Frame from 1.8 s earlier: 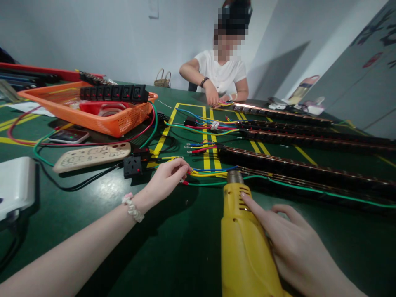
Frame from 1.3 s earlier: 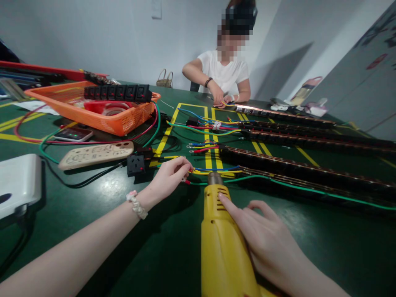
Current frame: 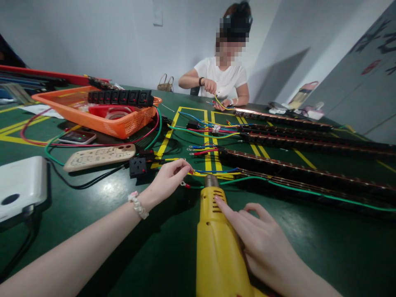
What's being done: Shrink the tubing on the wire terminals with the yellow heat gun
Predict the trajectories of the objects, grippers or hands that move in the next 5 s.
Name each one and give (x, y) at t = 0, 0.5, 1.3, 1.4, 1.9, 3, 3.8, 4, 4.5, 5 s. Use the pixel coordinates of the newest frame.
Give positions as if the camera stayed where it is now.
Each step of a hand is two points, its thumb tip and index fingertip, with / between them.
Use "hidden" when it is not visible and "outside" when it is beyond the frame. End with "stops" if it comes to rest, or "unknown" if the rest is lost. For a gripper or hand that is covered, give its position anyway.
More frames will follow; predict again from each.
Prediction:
yellow heat gun: (218, 246) (250, 243) (248, 240) (248, 241) (248, 247) (215, 239) (209, 236) (210, 236) (230, 242) (249, 242)
bunch of colored wires with terminals: (200, 175) (207, 175) (208, 178) (209, 178) (210, 178) (201, 174) (215, 175) (214, 175) (206, 175) (210, 175)
left hand: (190, 167)/(192, 173) (192, 168)/(191, 175) (195, 177)/(195, 173) (196, 178)/(196, 176) (198, 167)/(197, 170) (197, 160)/(200, 162) (195, 164)/(198, 168) (196, 164)/(198, 168) (197, 166)/(201, 164) (201, 162)/(202, 159)
right hand: (242, 229)/(217, 199) (275, 227)/(254, 195) (271, 227)/(252, 197) (270, 227)/(250, 198) (275, 228)/(250, 197) (236, 222)/(214, 193) (227, 215)/(209, 186) (227, 216)/(210, 188) (250, 220)/(228, 190) (271, 226)/(252, 188)

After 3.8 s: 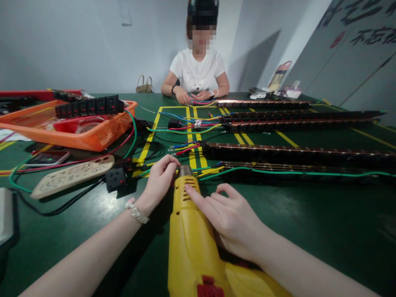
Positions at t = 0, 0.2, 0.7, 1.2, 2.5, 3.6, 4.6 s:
yellow heat gun: (191, 238) (192, 238) (213, 240) (232, 235) (203, 234) (198, 233) (230, 229)
bunch of colored wires with terminals: (197, 172) (196, 172) (189, 173) (192, 173) (184, 171) (183, 170) (190, 172)
left hand: (175, 165)/(179, 168) (176, 164)/(179, 168) (178, 167)/(183, 163) (180, 161)/(182, 158) (180, 159)/(182, 163) stops
right hand: (210, 212)/(188, 186) (210, 213)/(188, 187) (233, 212)/(207, 186) (255, 214)/(228, 180) (226, 220)/(221, 223) (219, 215)/(217, 217) (253, 214)/(239, 208)

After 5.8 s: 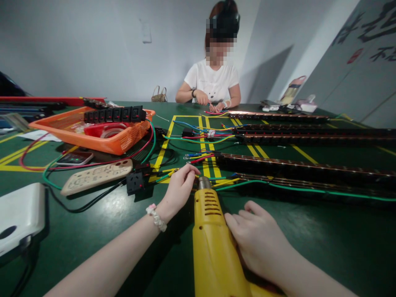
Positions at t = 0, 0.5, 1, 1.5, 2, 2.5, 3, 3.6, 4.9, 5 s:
yellow heat gun: (215, 247) (214, 246) (240, 245) (250, 244) (249, 245) (236, 250) (215, 252) (215, 250) (245, 248) (243, 249)
right hand: (235, 232)/(230, 230) (235, 231)/(231, 235) (261, 230)/(250, 233) (273, 229)/(252, 185) (269, 233)/(242, 193) (257, 235)/(228, 196) (235, 237)/(208, 198) (238, 231)/(210, 199) (267, 229)/(238, 198) (264, 231)/(236, 200)

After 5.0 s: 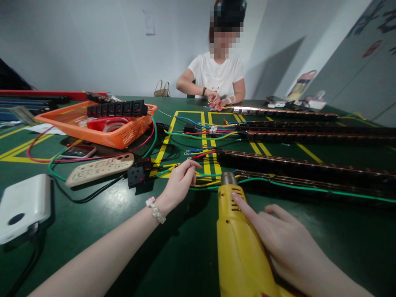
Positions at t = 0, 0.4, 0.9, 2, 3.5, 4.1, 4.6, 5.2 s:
yellow heat gun: (240, 243) (221, 247) (214, 245) (251, 240) (215, 244) (227, 245) (256, 242) (257, 244)
bunch of colored wires with terminals: (207, 180) (200, 179) (198, 179) (207, 179) (215, 179) (202, 180) (207, 180) (208, 180)
right hand: (262, 227)/(235, 196) (241, 227)/(213, 197) (234, 224)/(208, 193) (274, 223)/(249, 192) (234, 222)/(210, 198) (246, 226)/(220, 196) (275, 227)/(252, 197) (281, 231)/(260, 190)

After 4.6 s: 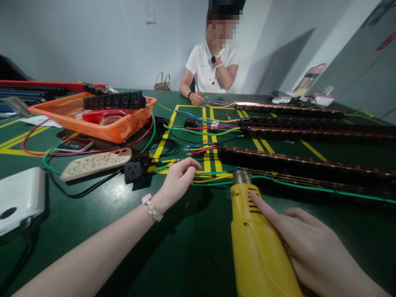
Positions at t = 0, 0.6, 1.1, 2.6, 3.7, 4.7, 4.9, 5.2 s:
yellow heat gun: (257, 243) (257, 245) (258, 245) (211, 250) (246, 244) (245, 238) (241, 240) (232, 246)
left hand: (193, 169)/(201, 170) (194, 168)/(202, 170) (196, 169)/(203, 172) (196, 168)/(203, 171) (196, 170)/(199, 171) (196, 171)/(192, 173) (197, 165)/(193, 168) (198, 165)/(194, 167)
right hand: (278, 228)/(255, 196) (284, 232)/(263, 190) (284, 232)/(261, 190) (237, 232)/(210, 197) (274, 235)/(250, 199) (272, 233)/(258, 227) (271, 238)/(254, 230) (259, 232)/(243, 231)

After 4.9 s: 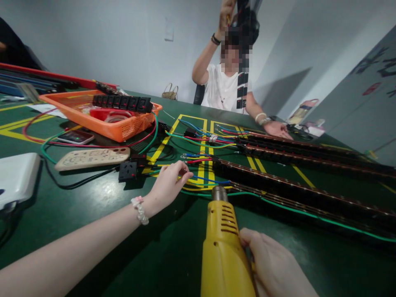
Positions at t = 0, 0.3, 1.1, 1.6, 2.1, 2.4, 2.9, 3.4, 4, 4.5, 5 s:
yellow heat gun: (223, 252) (213, 257) (196, 244) (198, 242) (233, 249) (233, 251) (231, 252) (203, 248) (199, 248) (221, 252) (237, 255)
bunch of colored wires with terminals: (198, 186) (197, 185) (188, 179) (187, 180) (197, 184) (200, 185) (198, 183) (188, 180) (184, 177) (193, 184) (195, 184)
left hand: (191, 173)/(187, 175) (192, 172)/(188, 174) (190, 166)/(184, 174) (189, 165)/(184, 172) (190, 166)/(186, 173) (189, 167)/(189, 170) (188, 169)/(190, 170) (188, 170)/(190, 171) (189, 168)/(190, 169) stops
right hand: (252, 254)/(237, 244) (241, 246)/(226, 242) (214, 227)/(191, 201) (220, 227)/(196, 202) (255, 236)/(229, 208) (257, 236)/(228, 208) (251, 239)/(224, 212) (216, 224)/(195, 207) (213, 215)/(193, 198) (238, 227)/(213, 202) (254, 234)/(227, 207)

